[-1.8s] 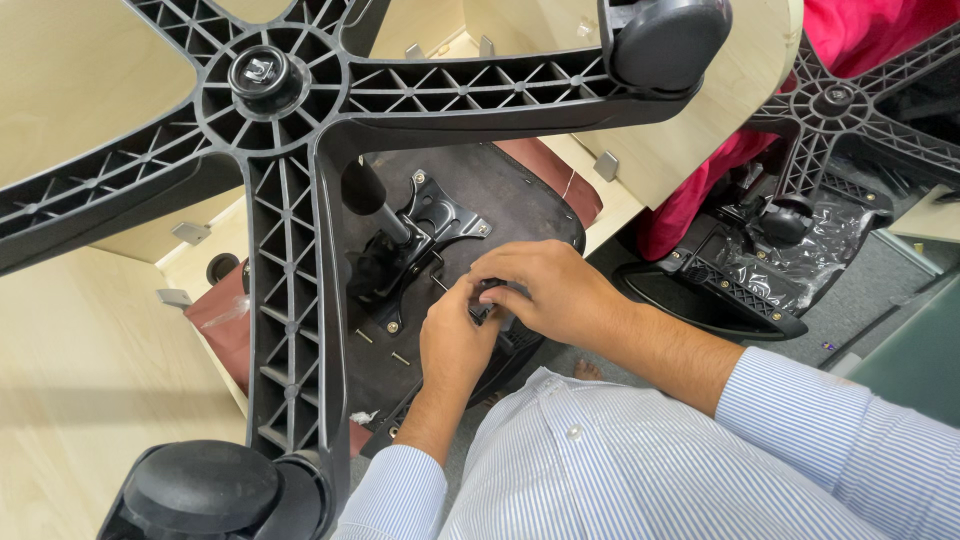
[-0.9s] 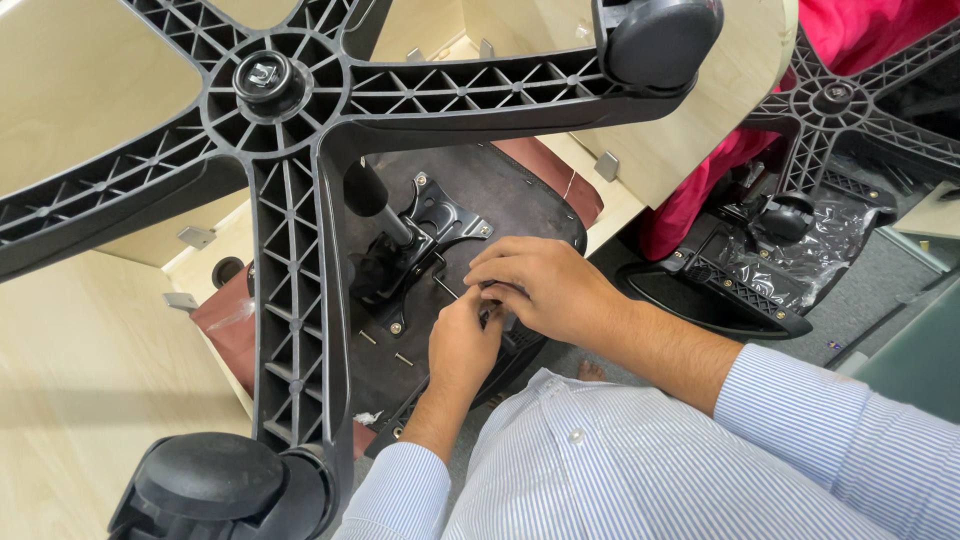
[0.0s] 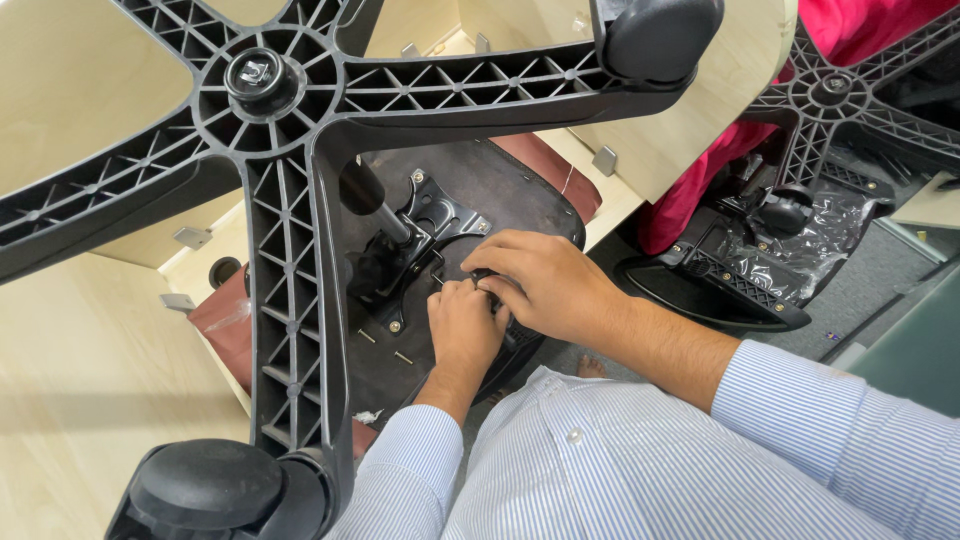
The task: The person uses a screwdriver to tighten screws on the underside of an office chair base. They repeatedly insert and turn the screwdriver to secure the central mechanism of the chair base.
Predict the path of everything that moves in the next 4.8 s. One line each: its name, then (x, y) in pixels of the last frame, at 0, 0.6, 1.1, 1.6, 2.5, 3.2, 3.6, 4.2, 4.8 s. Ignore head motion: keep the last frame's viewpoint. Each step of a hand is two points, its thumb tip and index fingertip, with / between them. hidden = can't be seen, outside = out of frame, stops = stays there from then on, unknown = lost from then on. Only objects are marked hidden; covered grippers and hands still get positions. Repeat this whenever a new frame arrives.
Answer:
right hand: (486, 285)/(472, 265) (492, 290)/(477, 265) (501, 285)/(480, 267) (502, 294)/(477, 276) (498, 295)/(471, 274) (492, 297)/(474, 279) (489, 298)/(480, 278) (491, 309)/(478, 273) (487, 301)/(474, 279)

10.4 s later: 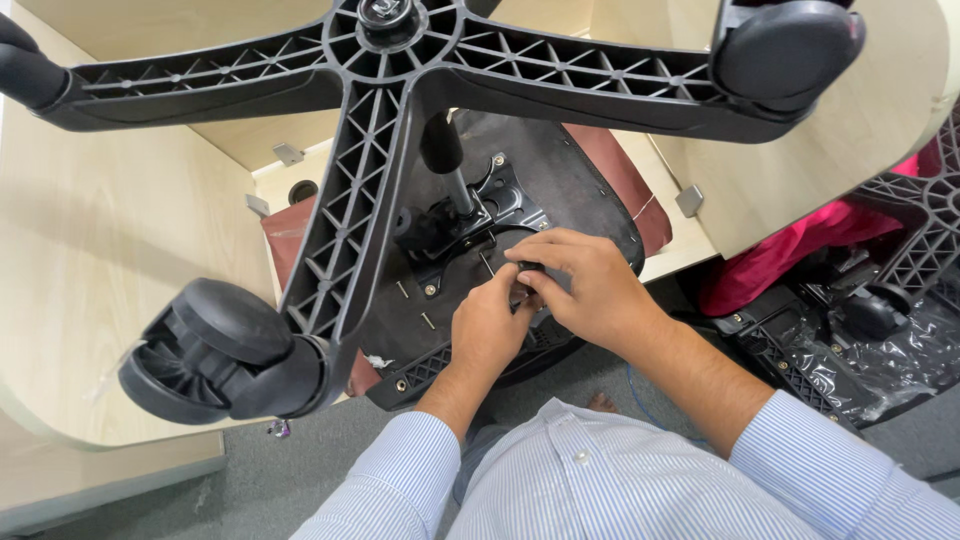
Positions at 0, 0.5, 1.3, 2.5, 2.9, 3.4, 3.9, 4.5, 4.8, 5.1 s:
left hand: (540, 295)/(524, 274) (535, 301)/(532, 278) (538, 301)/(530, 286) (544, 308)/(532, 294) (542, 308)/(522, 295) (537, 306)/(522, 299) (541, 304)/(528, 290) (540, 305)/(525, 286) (513, 313)/(513, 273) (542, 316)/(530, 287)
right hand: (526, 276)/(512, 252) (528, 276)/(520, 254) (528, 282)/(515, 249) (528, 280)/(517, 257) (522, 288)/(513, 260) (518, 283)/(506, 261) (523, 278)/(513, 260) (526, 278)/(516, 255) (547, 264)/(528, 237) (543, 268)/(535, 240)

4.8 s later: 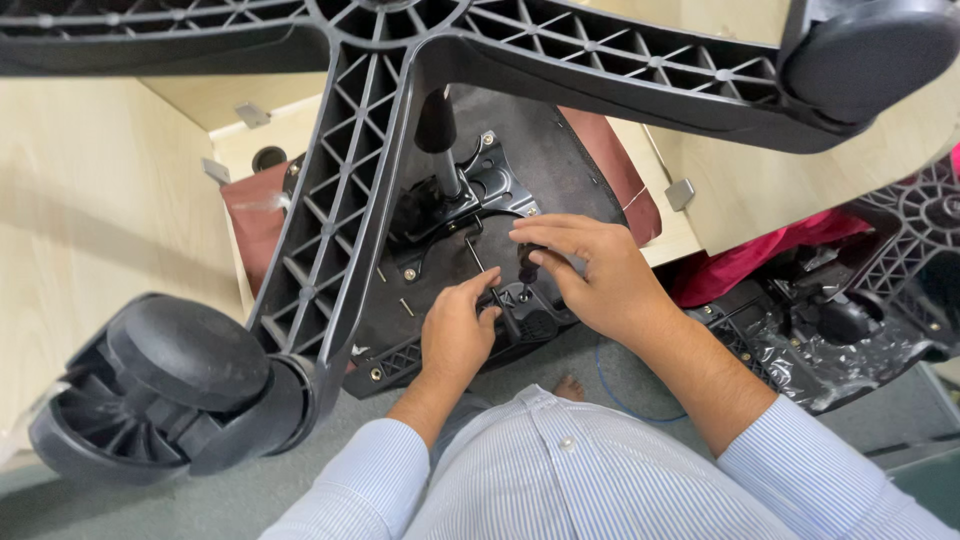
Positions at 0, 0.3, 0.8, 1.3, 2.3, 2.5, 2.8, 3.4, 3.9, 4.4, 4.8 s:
dark-handled screwdriver: (530, 258) (535, 263) (526, 267) (525, 275) (522, 268) (514, 271) (511, 284) (515, 266) (523, 268) (533, 272) (524, 279)
left hand: (497, 311)/(496, 269) (528, 314)/(514, 283) (513, 309)/(511, 288) (513, 308)/(513, 283) (531, 304)/(513, 254) (530, 294)/(519, 263) (528, 292)/(517, 272) (531, 287)/(515, 262) (545, 293)/(528, 259) (546, 290)/(520, 274) (541, 295)/(525, 273)
right hand: (537, 261)/(516, 233) (534, 265)/(525, 236) (547, 263)/(514, 233) (535, 268)/(510, 251) (535, 276)/(509, 244) (526, 280)/(503, 252) (519, 296)/(497, 269) (528, 277)/(503, 243) (533, 274)/(516, 247) (531, 280)/(519, 255) (532, 283)/(510, 255)

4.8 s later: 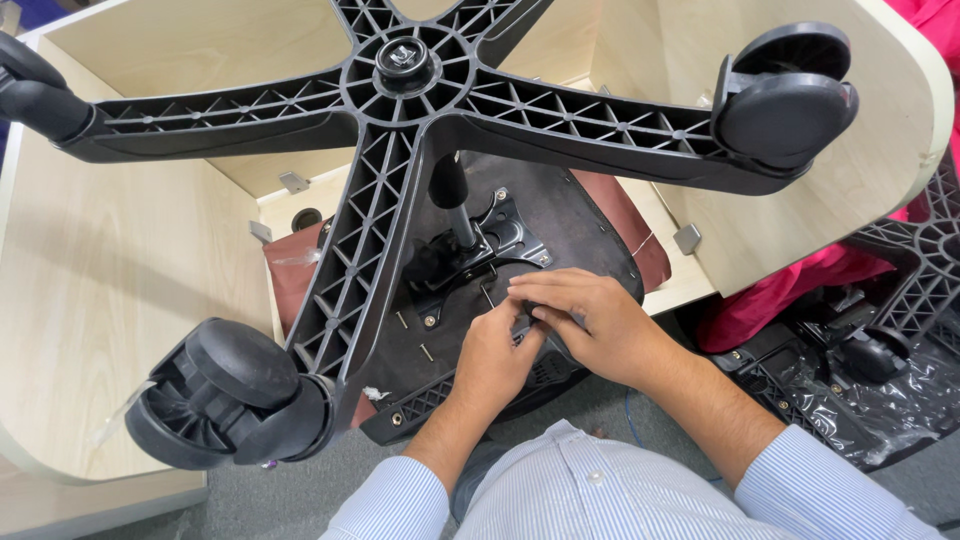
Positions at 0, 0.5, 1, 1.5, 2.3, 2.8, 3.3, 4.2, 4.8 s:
left hand: (549, 324)/(535, 303) (550, 322)/(534, 299) (546, 322)/(530, 303) (542, 330)/(528, 303) (542, 333)/(522, 312) (537, 333)/(525, 318) (552, 329)/(527, 316) (542, 333)/(530, 312) (542, 327)/(521, 319)

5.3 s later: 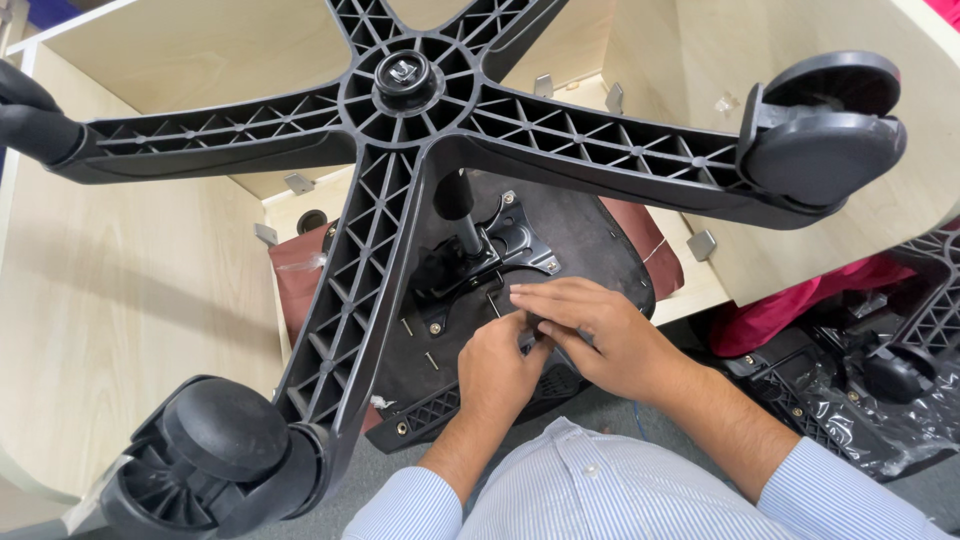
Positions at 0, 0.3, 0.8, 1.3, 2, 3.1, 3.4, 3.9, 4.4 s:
right hand: (543, 330)/(510, 295) (538, 333)/(526, 302) (544, 341)/(522, 311) (538, 336)/(519, 317) (543, 334)/(528, 313) stops

